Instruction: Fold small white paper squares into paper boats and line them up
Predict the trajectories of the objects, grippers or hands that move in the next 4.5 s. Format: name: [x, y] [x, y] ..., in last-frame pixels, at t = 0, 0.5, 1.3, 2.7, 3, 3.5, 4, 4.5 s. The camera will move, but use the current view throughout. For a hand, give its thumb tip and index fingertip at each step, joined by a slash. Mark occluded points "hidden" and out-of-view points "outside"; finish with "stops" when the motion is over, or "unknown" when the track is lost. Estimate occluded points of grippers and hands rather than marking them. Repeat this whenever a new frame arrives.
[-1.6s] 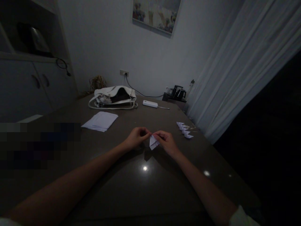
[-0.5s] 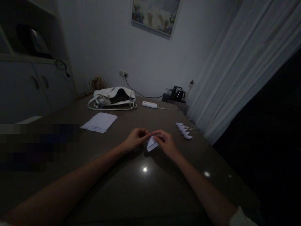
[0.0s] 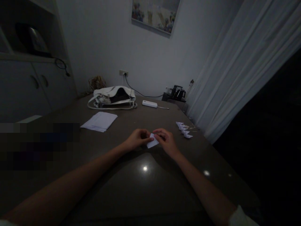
left hand: [154, 139]/[152, 139] [154, 138]/[151, 138] [153, 134]/[150, 137] [154, 137]/[152, 144] [153, 136]/[148, 145] [153, 135]/[151, 144] [153, 137]/[150, 144] [150, 137]/[148, 141]
right hand: [154, 135]/[153, 133] [154, 136]/[154, 132] [152, 141]/[152, 132] [152, 142]/[153, 128] [151, 144]/[151, 129] [152, 142]/[152, 129] [155, 140]/[154, 129] [152, 139]/[154, 143]

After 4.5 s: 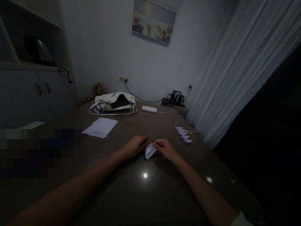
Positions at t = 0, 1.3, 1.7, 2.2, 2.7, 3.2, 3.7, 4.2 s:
left hand: [150, 142]/[148, 146] [152, 156]/[151, 154] [152, 156]/[151, 154] [151, 150]/[151, 152] [150, 151]/[151, 151] [151, 150]/[152, 153] [150, 154]/[149, 158] [146, 153]/[144, 155]
right hand: [152, 144]/[153, 148] [155, 159]/[154, 152] [156, 156]/[155, 153] [155, 152]/[154, 152] [154, 152]/[154, 151] [156, 154]/[156, 151] [154, 154]/[154, 147] [160, 156]/[157, 146]

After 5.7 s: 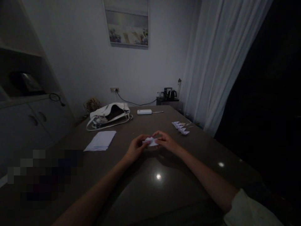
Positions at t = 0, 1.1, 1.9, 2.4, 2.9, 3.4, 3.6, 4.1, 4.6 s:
folded white paper: [150, 142] [153, 143] [152, 142] [152, 140] [152, 144] [152, 152] [152, 152] [156, 143] [158, 145]
left hand: [151, 142]/[151, 139] [151, 146]/[153, 138] [151, 145]/[155, 141] [151, 142]/[154, 145] [153, 144]/[157, 148] [155, 146]/[158, 155] [156, 146]/[158, 155] [155, 145]/[157, 154] [155, 147]/[156, 159]
right hand: [155, 141]/[154, 137] [153, 139]/[153, 137] [152, 143]/[151, 140] [153, 141]/[151, 140] [153, 139]/[153, 141] [152, 143]/[154, 146] [151, 143]/[154, 146] [156, 135]/[158, 139] [152, 144]/[156, 155]

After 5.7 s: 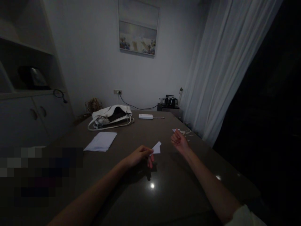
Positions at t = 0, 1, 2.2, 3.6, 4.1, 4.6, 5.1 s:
folded white paper: [157, 149] [169, 135] [160, 151] [160, 154] stops
left hand: [154, 150]/[153, 162] [157, 154]/[153, 166] [152, 146]/[152, 154] [152, 148]/[150, 155] stops
right hand: [175, 128]/[177, 137] [170, 131]/[171, 137] [160, 142]/[160, 149] [158, 145]/[157, 153] [158, 146]/[157, 153] [158, 146]/[156, 153] [158, 145]/[154, 153]

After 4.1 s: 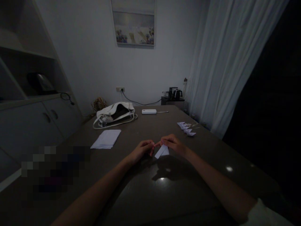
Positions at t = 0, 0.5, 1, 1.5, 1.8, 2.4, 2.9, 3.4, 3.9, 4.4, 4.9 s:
folded white paper: [163, 151] [163, 151] [163, 150] [163, 150] [163, 150] [162, 150] [163, 151] [162, 149] [163, 148] [161, 155] [160, 157]
left hand: [155, 143]/[153, 151] [155, 144]/[153, 152] [155, 143]/[153, 151] [155, 142]/[153, 151] [155, 143]/[153, 151] [155, 142]/[154, 150] [157, 144]/[155, 151] [155, 142]/[154, 150] [155, 142]/[154, 150] [158, 145]/[156, 150] [153, 138]/[152, 145]
right hand: [161, 141]/[160, 149] [161, 141]/[159, 149] [161, 140]/[158, 149] [161, 140]/[159, 148] [161, 141]/[159, 149] [161, 140]/[160, 148] [160, 142]/[160, 151] [161, 139]/[161, 148] [162, 138]/[163, 147] [160, 143]/[161, 152] [157, 149]/[165, 154]

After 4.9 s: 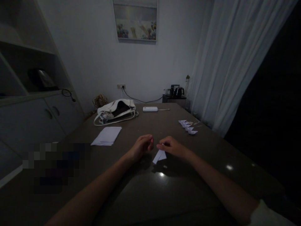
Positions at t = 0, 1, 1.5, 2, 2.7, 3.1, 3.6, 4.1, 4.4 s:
folded white paper: [160, 155] [158, 152] [156, 150] [156, 150] [156, 150] [155, 148] [154, 149] [157, 156] [157, 157]
left hand: [153, 136]/[152, 143] [154, 149]/[153, 160] [154, 150]/[153, 160] [154, 150]/[152, 160] [155, 149]/[154, 161] [154, 147]/[155, 157] [153, 145]/[152, 155] [156, 158]/[156, 157] [154, 157]/[155, 157]
right hand: [157, 147]/[165, 152] [154, 150]/[152, 151] [154, 152]/[151, 151] [153, 152]/[151, 151] [154, 153]/[153, 150] [155, 153]/[156, 151] [155, 151]/[157, 150] [160, 155]/[157, 153] [161, 157]/[158, 154]

